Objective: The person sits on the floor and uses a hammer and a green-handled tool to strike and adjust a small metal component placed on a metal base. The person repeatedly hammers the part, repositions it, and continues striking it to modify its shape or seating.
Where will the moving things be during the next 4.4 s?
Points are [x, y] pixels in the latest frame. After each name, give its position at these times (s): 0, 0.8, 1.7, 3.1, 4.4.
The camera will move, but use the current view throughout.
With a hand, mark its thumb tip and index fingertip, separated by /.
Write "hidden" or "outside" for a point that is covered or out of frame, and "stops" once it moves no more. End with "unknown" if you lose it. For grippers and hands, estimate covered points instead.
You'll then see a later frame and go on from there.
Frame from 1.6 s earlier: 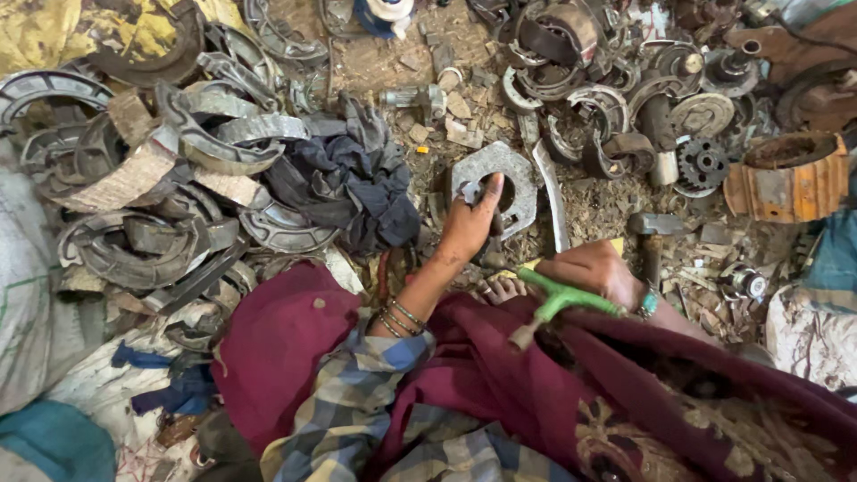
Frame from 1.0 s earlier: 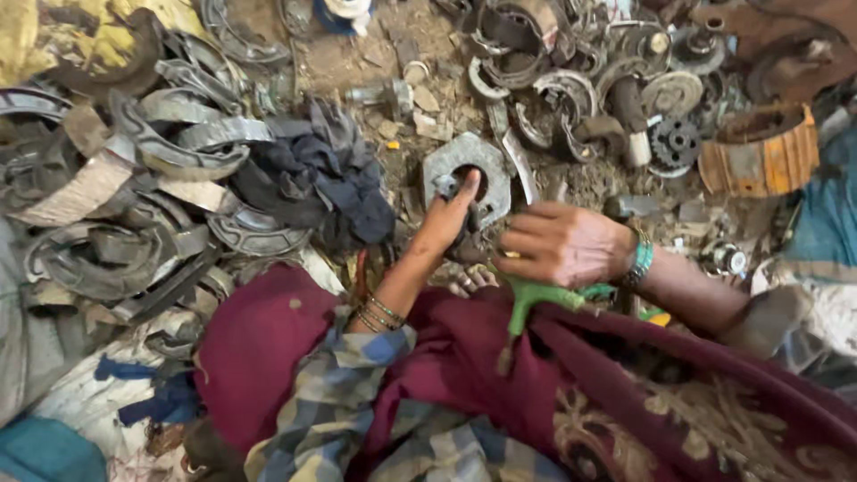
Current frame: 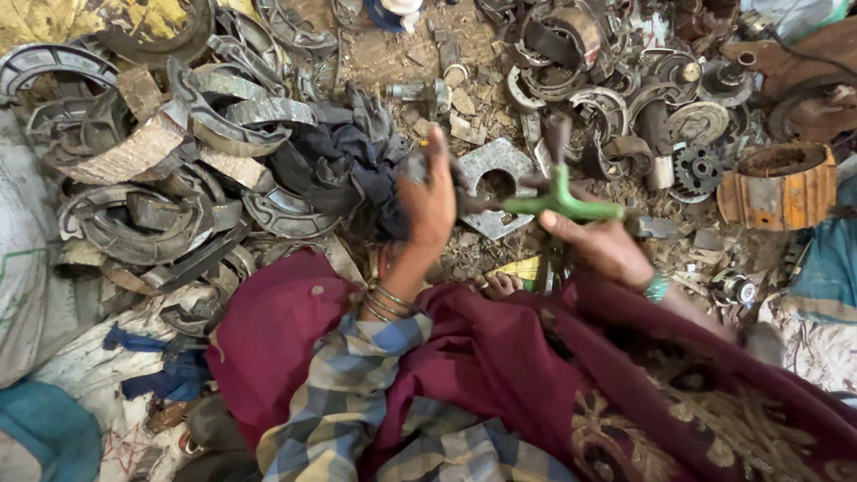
green cross socket wrench: [558, 204] [534, 284] [556, 244] [529, 303] [573, 237]
curved metal part with bolt: [442, 179] [470, 191] [461, 183] [480, 197] [461, 201]
left hand: [434, 135]/[453, 175] [491, 162]/[485, 169] [476, 147]/[473, 184] [503, 175]/[487, 195] [474, 174]/[481, 197]
right hand: [541, 221]/[532, 185] [536, 290]/[500, 258] [532, 218]/[579, 148] [535, 294]/[509, 273] [577, 227]/[549, 217]

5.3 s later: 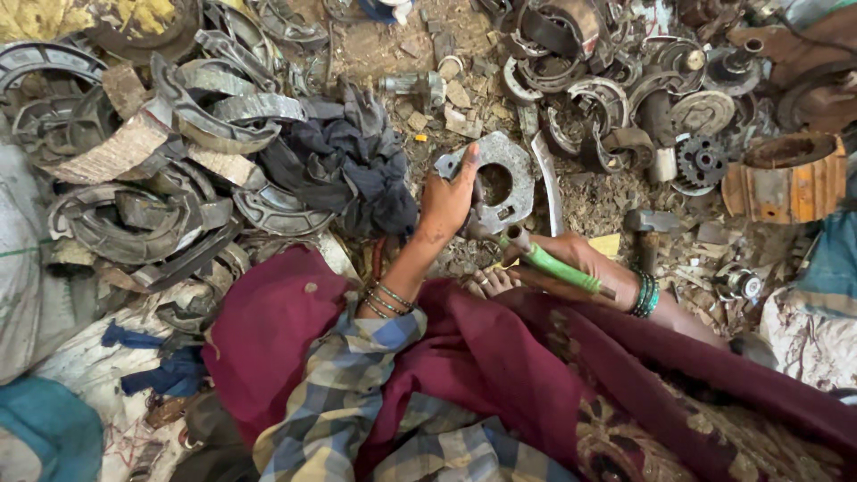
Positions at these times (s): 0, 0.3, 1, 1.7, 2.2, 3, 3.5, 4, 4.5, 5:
green cross socket wrench: [546, 262] [526, 291] [526, 299] [555, 230] [560, 232] [541, 262] [539, 197] [549, 241] [535, 267] [513, 299]
curved metal part with bolt: [465, 182] [474, 189] [480, 188] [452, 173] [454, 183] [464, 179] [433, 164] [458, 178] [469, 178] [473, 186]
left hand: [475, 148]/[475, 167] [498, 161]/[495, 165] [511, 173]/[477, 193] [463, 127]/[459, 154] [470, 146]/[469, 176] [488, 149]/[480, 179] [441, 117]/[447, 165] [472, 142]/[471, 181] [490, 156]/[484, 165] [507, 181]/[492, 197]
right hand: [521, 275]/[512, 260] [523, 298]/[505, 283] [530, 295]/[520, 291] [526, 252]/[534, 199] [539, 225]/[522, 229] [524, 248]/[544, 217] [570, 238]/[554, 193] [515, 261]/[510, 232] [513, 283]/[496, 239] [527, 291]/[488, 275]

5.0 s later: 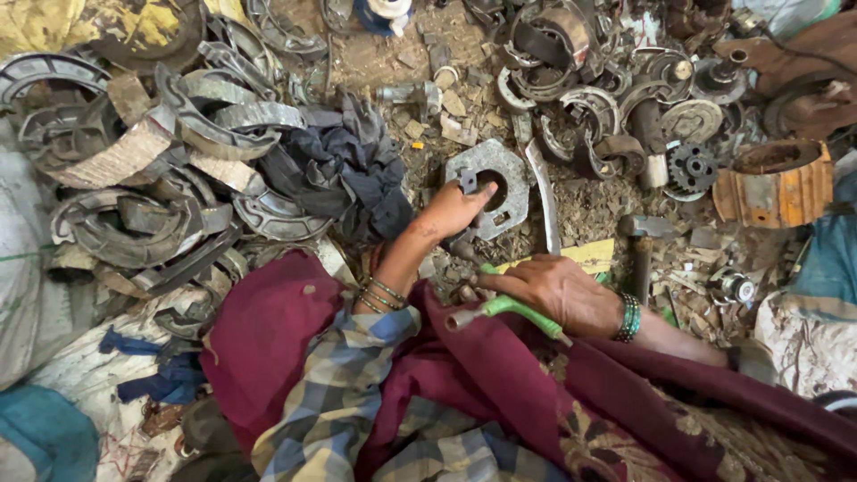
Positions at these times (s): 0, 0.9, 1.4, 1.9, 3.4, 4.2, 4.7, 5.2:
green cross socket wrench: [509, 303] [544, 210] [544, 245] [537, 267] [547, 226] [560, 212] [594, 189] [649, 210]
curved metal part with bolt: [469, 191] [433, 171] [453, 178] [459, 183] [443, 185] [470, 181] [455, 176] [449, 171]
left hand: [502, 187]/[488, 203] [442, 125]/[448, 159] [456, 148]/[465, 179] [478, 152]/[459, 177] [447, 149]/[457, 182] [481, 155]/[483, 175] [470, 149]/[468, 154] [462, 146]/[462, 139]
right hand: [523, 295]/[484, 279] [556, 244]/[532, 200] [510, 245]/[502, 235] [518, 276]/[498, 245] [531, 251]/[548, 187] [548, 227]/[554, 201] [573, 201]/[583, 177] [634, 216]/[650, 222]

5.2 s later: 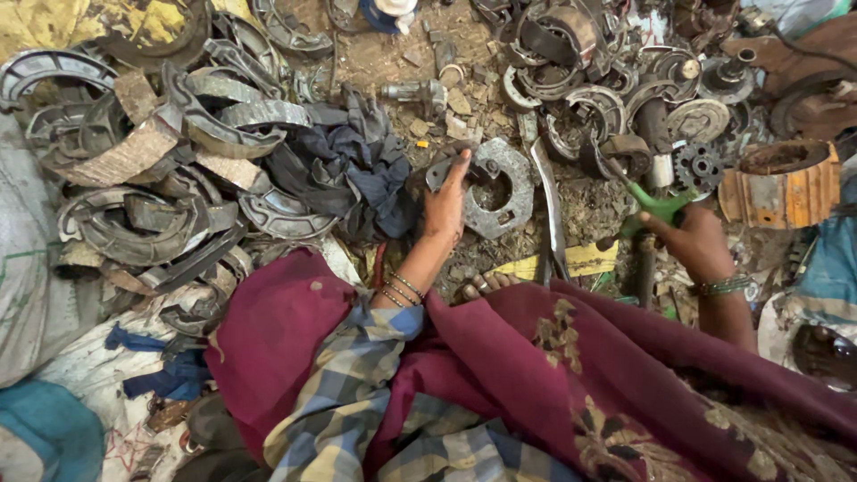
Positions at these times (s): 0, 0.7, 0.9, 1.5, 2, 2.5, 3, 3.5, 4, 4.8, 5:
hammer with blue-grey head: [648, 249] [648, 249] [648, 249] [648, 249] [648, 249] [648, 249] [660, 238] [660, 244] [625, 249] [576, 149] [646, 160]
curved metal part with bolt: [455, 170] [485, 180] [515, 190] [468, 156] [468, 156] [460, 157] [459, 156] [471, 155] stops
left hand: [469, 146]/[469, 139] [503, 178]/[496, 163] [534, 217]/[528, 170] [474, 152]/[468, 157] [473, 155]/[463, 168] [463, 159]/[453, 172] [464, 153]/[447, 181] [471, 156]/[459, 169] [476, 157]/[465, 167] stops
right hand: [641, 217]/[657, 222] [539, 230]/[564, 171] [524, 215]/[540, 172] [521, 203]/[536, 160] [512, 296]/[500, 280] [459, 301]/[449, 281] [460, 296]/[449, 277] [519, 285]/[522, 267] [616, 299]/[628, 281] [553, 212]/[578, 187] [585, 213]/[620, 184]

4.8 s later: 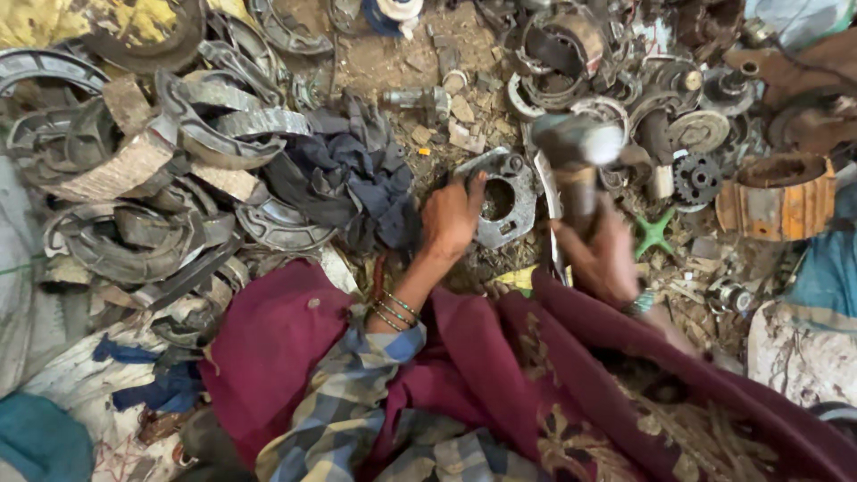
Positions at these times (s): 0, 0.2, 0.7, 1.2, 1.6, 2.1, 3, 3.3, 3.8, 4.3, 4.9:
hammer with blue-grey head: [577, 161] [647, 176] [644, 182] [639, 175] [539, 186] [563, 187] [724, 190] [540, 185] [696, 194] [639, 199] [632, 201]
left hand: [483, 172]/[466, 185] [480, 168]/[465, 181] [486, 169]/[469, 180] [490, 170]/[477, 183] [489, 168]/[476, 185] [491, 168]/[475, 173] [490, 173]/[474, 189] [495, 174]/[480, 187] [486, 168]/[475, 179] [483, 180]/[469, 168] [475, 187]/[470, 174]
right hand: [554, 226]/[579, 201] [588, 232]/[623, 204] [589, 241]/[610, 211] [592, 242]/[613, 214] [537, 247]/[553, 217] [561, 242]/[583, 214] [633, 242]/[635, 221] [544, 242]/[560, 218] [624, 245]/[640, 224] [594, 257]/[606, 240] [591, 259]/[603, 241]

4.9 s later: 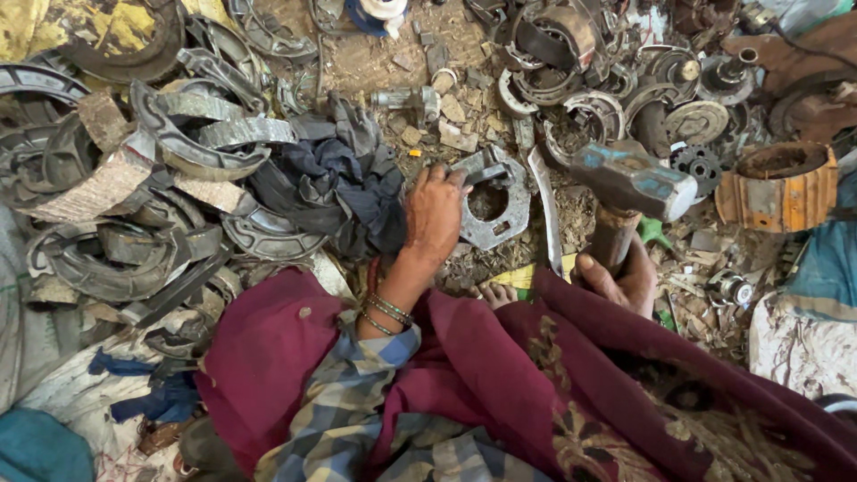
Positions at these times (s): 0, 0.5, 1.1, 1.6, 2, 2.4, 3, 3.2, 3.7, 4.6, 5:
hammer with blue-grey head: [627, 197] [621, 197] [572, 195] [600, 200] [661, 201] [563, 197] [586, 207] [593, 212] [604, 212] stops
curved metal part with bolt: [471, 170] [473, 166] [470, 165] [470, 165] [469, 163] [436, 169] [428, 156] [437, 155] [443, 143] [456, 164] [421, 179]
small shiny metal fragment: hidden hidden hidden hidden hidden [485, 195] [485, 195] [485, 195] [485, 195] [523, 207] [585, 211]
left hand: [467, 186]/[461, 172] [472, 176]/[461, 172] [465, 168]/[454, 168] [466, 170]/[454, 168] [466, 170]/[452, 168] [453, 167]/[446, 165] [459, 170]/[438, 143] [479, 184]/[456, 148] [447, 169]/[440, 144] [451, 174]/[463, 163] [430, 180]/[438, 186]
right hand: [585, 258]/[598, 239] [581, 258]/[595, 238] [553, 254]/[566, 231] [564, 251]/[588, 230] [602, 252]/[621, 236] [550, 254]/[566, 229] [582, 254]/[588, 242] [589, 251]/[592, 255] [524, 215]/[519, 202] [532, 211]/[531, 193] [590, 224]/[587, 210]

